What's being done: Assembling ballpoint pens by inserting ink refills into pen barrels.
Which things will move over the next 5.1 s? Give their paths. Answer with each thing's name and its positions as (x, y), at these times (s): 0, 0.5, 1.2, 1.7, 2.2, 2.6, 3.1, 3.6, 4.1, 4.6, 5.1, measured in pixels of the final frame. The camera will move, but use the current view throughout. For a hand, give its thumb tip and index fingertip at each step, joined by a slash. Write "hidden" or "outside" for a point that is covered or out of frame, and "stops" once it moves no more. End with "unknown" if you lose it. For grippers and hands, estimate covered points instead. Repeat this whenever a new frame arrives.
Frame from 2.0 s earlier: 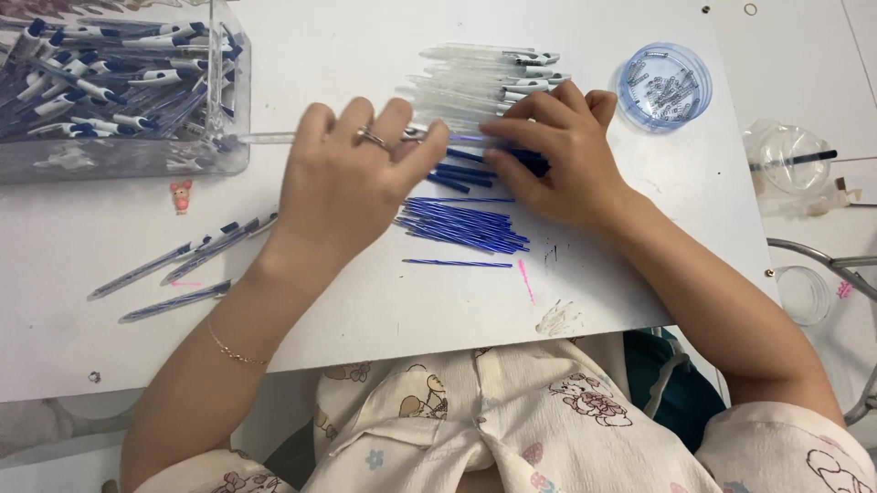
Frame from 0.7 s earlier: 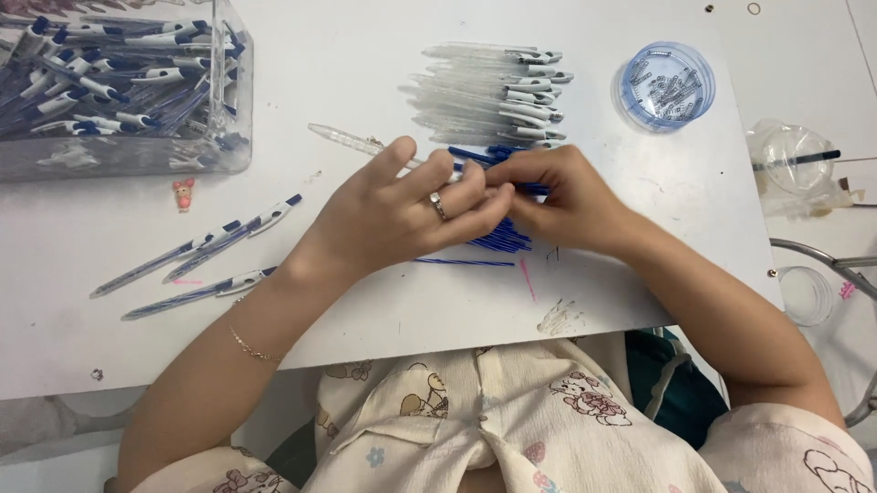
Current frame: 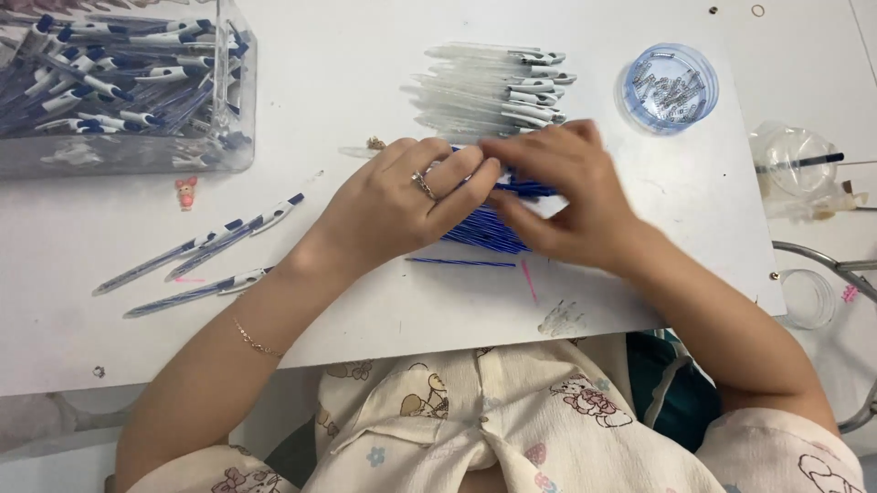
clear pen with white clip: (425, 155) (496, 83) hidden hidden hidden hidden hidden hidden hidden hidden hidden
clear pen with white clip: (236, 237) (210, 252) (393, 208) (301, 173) (365, 191) (329, 148) (368, 184) (340, 164) (391, 200) (492, 81) (488, 81)
dark blue pen plunger: hidden hidden (484, 197) (502, 124) hidden hidden hidden hidden hidden hidden hidden
blue ink refill: hidden hidden hidden (423, 130) (475, 182) (486, 184) hidden hidden hidden hidden hidden
left hand: (468, 170)/(489, 166) (298, 220)/(294, 184) (466, 194)/(452, 199) (388, 123)/(375, 153) (433, 159)/(441, 185) (335, 118)/(365, 167) (468, 201)/(473, 225) (454, 169)/(452, 187) (459, 191)/(447, 218) (274, 43)/(259, 9) (108, 112)/(145, 25)
right hand: (493, 193)/(480, 148) (546, 93)/(541, 87) (476, 200)/(478, 197) (528, 130)/(543, 133) (486, 199)/(475, 176) (526, 190)/(533, 196) (510, 165)/(462, 207) (638, 63)/(619, 46) (473, 215)/(456, 171) (562, 89)/(553, 82) (551, 108)/(546, 82)

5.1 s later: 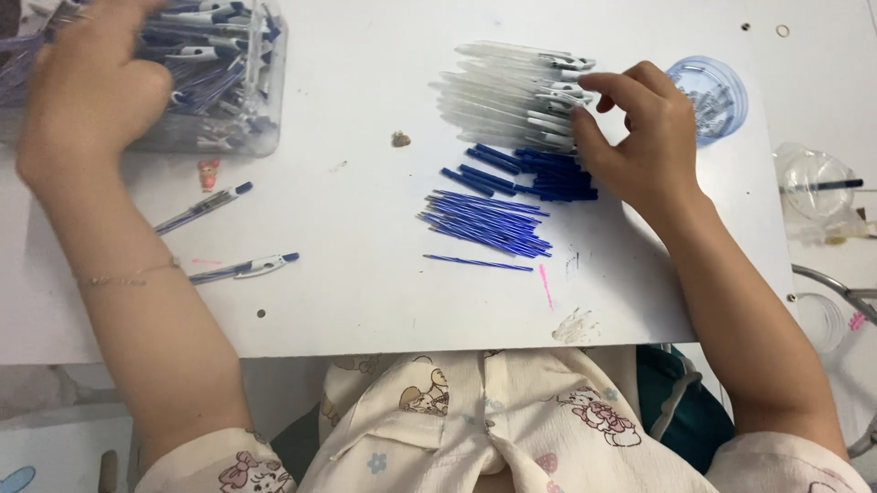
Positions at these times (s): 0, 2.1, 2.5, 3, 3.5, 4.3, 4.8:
bunch of blue and white pens: hidden (227, 214) (202, 214) (226, 201) stops
clear pen with white clip: hidden hidden hidden (286, 213) (454, 174) (350, 143) (398, 186)
blue ink refill: hidden hidden hidden hidden hidden (458, 151) (487, 200)
left hand: (137, 87)/(179, 2) (260, 216)/(252, 179) (276, 239)/(248, 159) (344, 185)/(321, 170) (503, 157)/(507, 164) (409, 129)/(414, 151) (466, 180)/(449, 188)
right hand: (580, 112)/(576, 86) (551, 132)/(548, 121) (544, 141)/(540, 127) (531, 157)/(528, 138) (538, 194)/(534, 195) (540, 175)/(562, 180) (501, 202)/(488, 192)

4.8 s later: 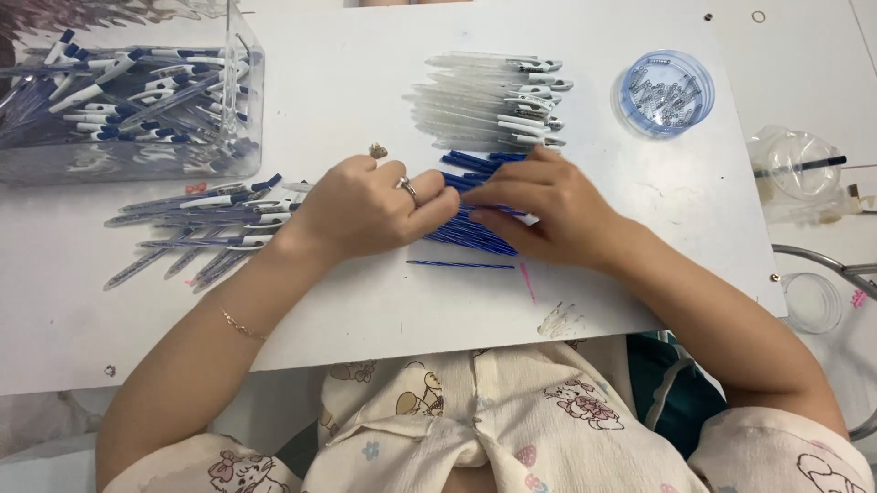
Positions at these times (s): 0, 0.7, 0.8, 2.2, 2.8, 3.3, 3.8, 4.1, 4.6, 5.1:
clear pen with white clip: (377, 199) (339, 158) (368, 176) (496, 92) (490, 81) hidden hidden hidden hidden hidden
clear pen with white clip: hidden hidden hidden hidden hidden (297, 210) (372, 204) (307, 162) (360, 195) (331, 149)
dark blue pen plunger: hidden hidden hidden hidden hidden hidden (474, 199) (492, 149) hidden hidden
blue ink refill: hidden hidden hidden hidden hidden hidden hidden (414, 151) (472, 207) (464, 202)
left hand: (441, 188)/(426, 197) (440, 179)/(429, 193) (461, 205)/(454, 223) (348, 170)/(351, 145) (266, 195)/(286, 190) (355, 168)/(368, 163) (443, 197)/(441, 205) (388, 148)/(383, 167) (448, 203)/(449, 210) (384, 166)/(375, 187)
right hand: (475, 207)/(463, 198) (487, 196)/(479, 203) (493, 179)/(455, 207) (535, 106)/(532, 110) (549, 89)/(540, 83) (498, 160)/(493, 156) (486, 197)/(486, 195) (523, 144)/(526, 144) (480, 214)/(480, 218) (515, 224)/(519, 217)

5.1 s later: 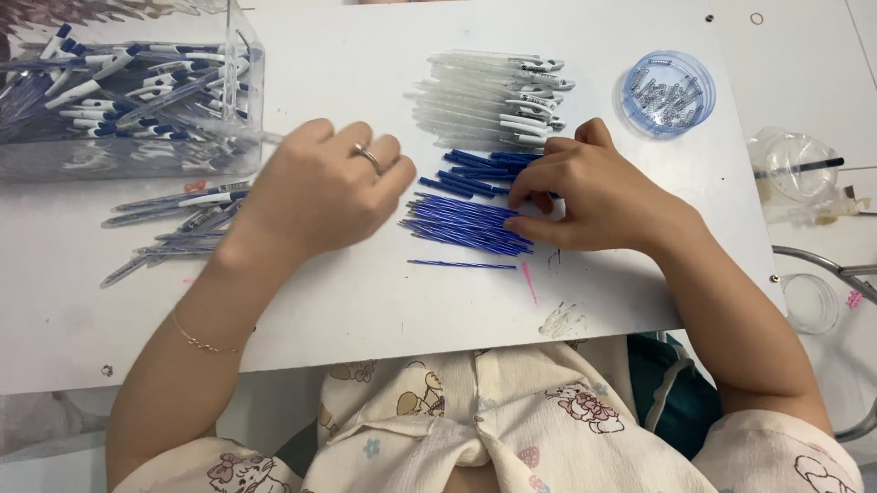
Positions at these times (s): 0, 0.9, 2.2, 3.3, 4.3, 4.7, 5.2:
clear pen with white clip: (329, 148) (320, 130) (495, 84) hidden hidden hidden hidden
clear pen with white clip: hidden hidden (308, 201) (363, 171) (399, 196) (379, 171) (443, 179)
left hand: (382, 166)/(374, 186) (406, 141)/(417, 154) (358, 189)/(364, 186) (426, 162)/(450, 175) (469, 203)/(477, 233) (471, 194)/(461, 204) (473, 200)/(481, 193)
right hand: (515, 224)/(518, 217) (590, 112)/(564, 99) (552, 94)/(545, 82) (501, 172)/(493, 154) (483, 186)/(463, 220) (651, 75)/(667, 78) (488, 179)/(471, 166)

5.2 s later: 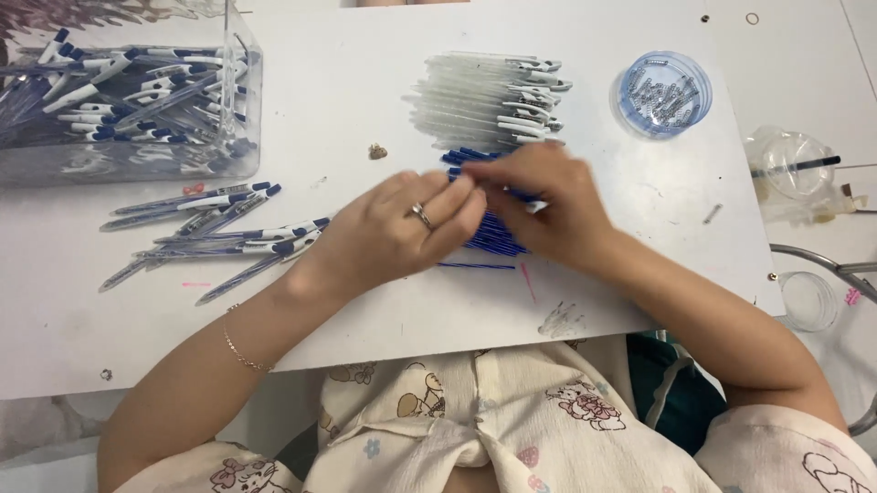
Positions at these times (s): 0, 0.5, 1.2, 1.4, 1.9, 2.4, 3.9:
clear pen with white clip: (438, 185) (479, 98) stops
left hand: (469, 206)/(476, 199) (426, 180)/(416, 126) (408, 178)/(397, 141) (405, 183)/(393, 144) (396, 187)/(379, 155) (403, 188)/(394, 157) (277, 260)/(269, 241)
right hand: (483, 185)/(467, 172) outside (793, 245)/(761, 255) (808, 261)/(803, 277) (837, 285)/(839, 290) (856, 299)/(832, 313) (727, 31)/(697, 75)

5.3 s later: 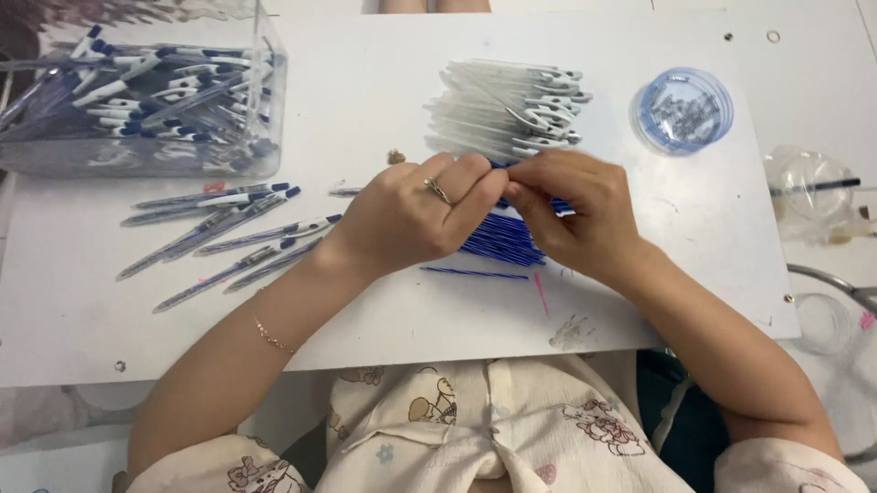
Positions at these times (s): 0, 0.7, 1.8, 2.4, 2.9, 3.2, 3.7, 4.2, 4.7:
clear pen with white clip: (418, 185) (437, 213) (377, 165) (381, 166) (338, 143) (415, 194) (400, 184) (454, 175) (514, 90)
dark blue pen plunger: (504, 170) (505, 203) (500, 164) hidden hidden hidden hidden hidden hidden
left hand: (494, 177)/(490, 178) (497, 204)/(498, 189) (457, 164)/(459, 185) (480, 197)/(461, 200) (461, 166)/(430, 172) (496, 235)/(507, 238) (487, 203)/(472, 219) (485, 190)/(504, 201) (387, 254)/(352, 206)
right hand: (502, 178)/(493, 182) (507, 197)/(508, 206) (501, 191)/(500, 154) (501, 217)/(503, 218) (541, 241)/(548, 236) (510, 186)/(463, 213) (660, 125)/(622, 74) (517, 194)/(497, 151) (570, 101)/(564, 95)

